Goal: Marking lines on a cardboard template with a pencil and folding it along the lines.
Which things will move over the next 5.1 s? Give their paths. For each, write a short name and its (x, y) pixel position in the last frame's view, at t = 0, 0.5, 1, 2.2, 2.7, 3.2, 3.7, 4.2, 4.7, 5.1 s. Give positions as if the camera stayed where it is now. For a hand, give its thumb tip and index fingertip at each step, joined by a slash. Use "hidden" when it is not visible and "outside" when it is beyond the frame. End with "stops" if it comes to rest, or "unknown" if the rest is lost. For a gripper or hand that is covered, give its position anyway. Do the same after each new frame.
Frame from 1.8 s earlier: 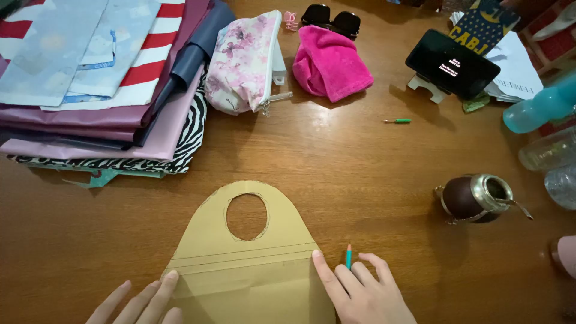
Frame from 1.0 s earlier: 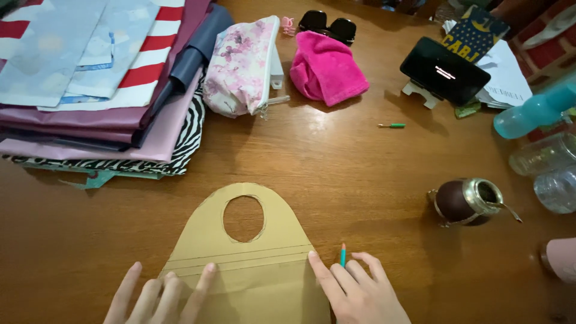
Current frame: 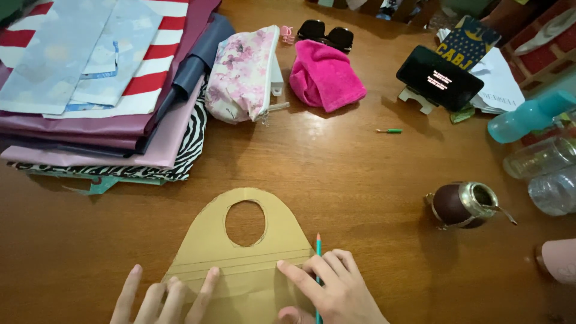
teal pencil: (319, 279) (317, 282) (316, 281) (332, 279) stops
right hand: (278, 313)/(282, 264) (274, 317)/(278, 272) (273, 315)/(280, 270) (287, 288)/(294, 261) (294, 286)/(301, 258) stops

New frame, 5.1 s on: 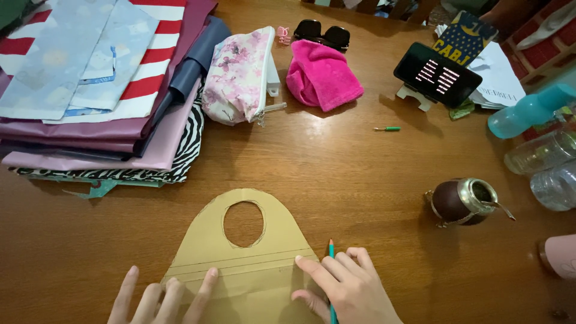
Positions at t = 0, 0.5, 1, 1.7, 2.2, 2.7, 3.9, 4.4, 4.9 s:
teal pencil: (332, 282) (332, 283) (332, 283) (332, 283) (332, 283) (332, 283) hidden hidden (378, 189)

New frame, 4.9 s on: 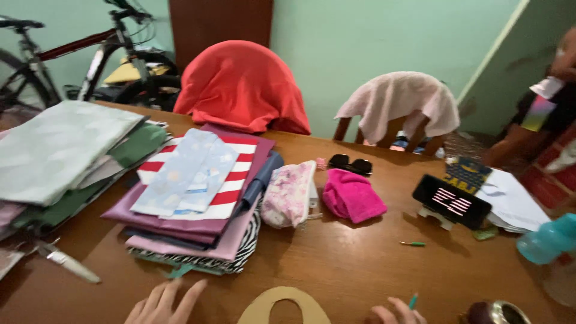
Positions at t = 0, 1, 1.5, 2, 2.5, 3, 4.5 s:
teal pencil: (411, 306) outside outside stops
pink floral pencil case: (288, 195) (288, 195) (288, 195) (288, 195) (290, 191) (301, 206) (330, 304)
left hand: (195, 316)/(201, 276) (186, 306)/(208, 272) unknown
right hand: (379, 313)/(375, 308) outside/(364, 299) outside/(383, 320) (397, 312)/(385, 298) (298, 216)/(305, 210) (324, 171)/(321, 171) (352, 317)/(336, 284)

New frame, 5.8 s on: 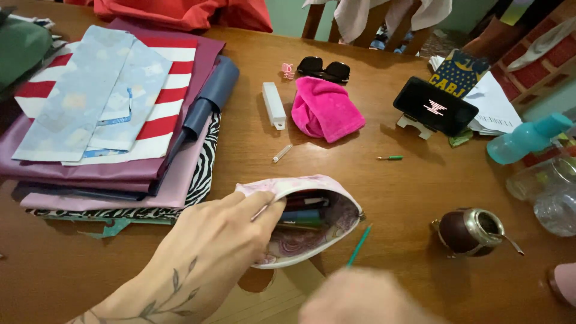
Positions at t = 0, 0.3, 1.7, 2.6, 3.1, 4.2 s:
pink floral pencil case: (301, 221) (302, 224) (291, 222) (268, 220) (277, 242) (294, 236)
bunch of colorful highlighters: hidden (326, 306) (269, 318) stops
bunch of assorted pens and markers: (301, 214) (301, 214) (283, 235) (312, 229) (399, 196) (465, 209)
left hand: (243, 246)/(272, 215) (250, 251)/(266, 231) (228, 233)/(263, 208) (208, 238)/(210, 251) (239, 265)/(266, 232) (306, 241)/(305, 242)
right hand: outside outside (289, 248)/(286, 231) (295, 246)/(280, 234) (397, 207)/(413, 171) (443, 221)/(461, 183)

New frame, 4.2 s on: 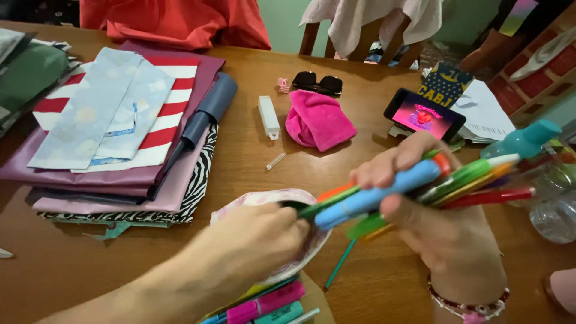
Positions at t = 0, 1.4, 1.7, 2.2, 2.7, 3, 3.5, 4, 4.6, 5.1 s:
pink floral pencil case: (275, 229) (270, 208) (273, 203) (277, 210) (274, 211) (262, 206) (266, 204) (272, 202) (274, 202) (266, 203)
bunch of colorful highlighters: (265, 304) (265, 304) (265, 304) outside (240, 303) (303, 233) (263, 212) stops
bunch of assorted pens and markers: (405, 193) (254, 214) (268, 210) (268, 210) (268, 210) (268, 210) hidden hidden hidden hidden
small bunch of blue, black and pink pens: (239, 308) (239, 308) (239, 308) (239, 308) (239, 308) (239, 308) (239, 308) outside (231, 318) (252, 196)
left hand: (290, 237)/(289, 238) (217, 213)/(175, 234) (231, 201)/(207, 225) (233, 215)/(204, 227) (230, 217)/(205, 222) (232, 210)/(209, 223) (218, 204)/(207, 220) (231, 204)/(207, 222) (235, 222)/(190, 241) (214, 209)/(189, 239)
right hand: (387, 204)/(403, 171) (276, 209)/(262, 198) (262, 314)/(221, 288) outside/(224, 299) (263, 305)/(239, 280) (300, 193)/(274, 210) (275, 227)/(258, 184) (270, 318)/(253, 313) (256, 309)/(253, 304) (278, 251)/(282, 238)

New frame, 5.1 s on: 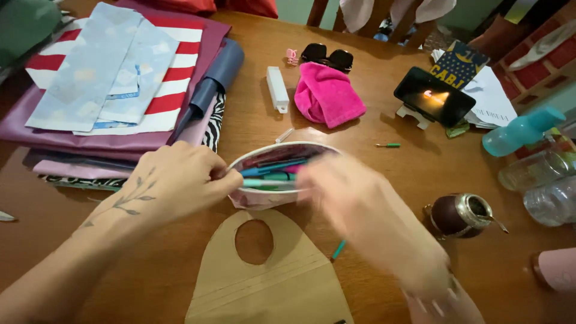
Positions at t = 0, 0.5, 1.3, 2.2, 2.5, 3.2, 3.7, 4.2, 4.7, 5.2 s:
pink floral pencil case: (281, 173) (287, 172) (271, 167) (273, 162) stops
cardboard template with oval hole: (265, 280) (265, 280) (265, 280) (265, 280) (265, 280) (293, 321) (284, 307) stops
black marker: (340, 322) (307, 233) (278, 156) (253, 166) (245, 169) stops
small blue eraser: hidden hidden hidden (249, 204) (293, 313) (320, 275) (287, 275) (290, 270) (287, 267) (290, 262)
left hand: (232, 175)/(206, 203) (236, 171)/(200, 193) (217, 154)/(192, 181) (283, 216)/(287, 163) outside/(325, 214) outside/(290, 268) outside/(299, 254) outside/(295, 251) outside/(294, 249) outside/(295, 246)

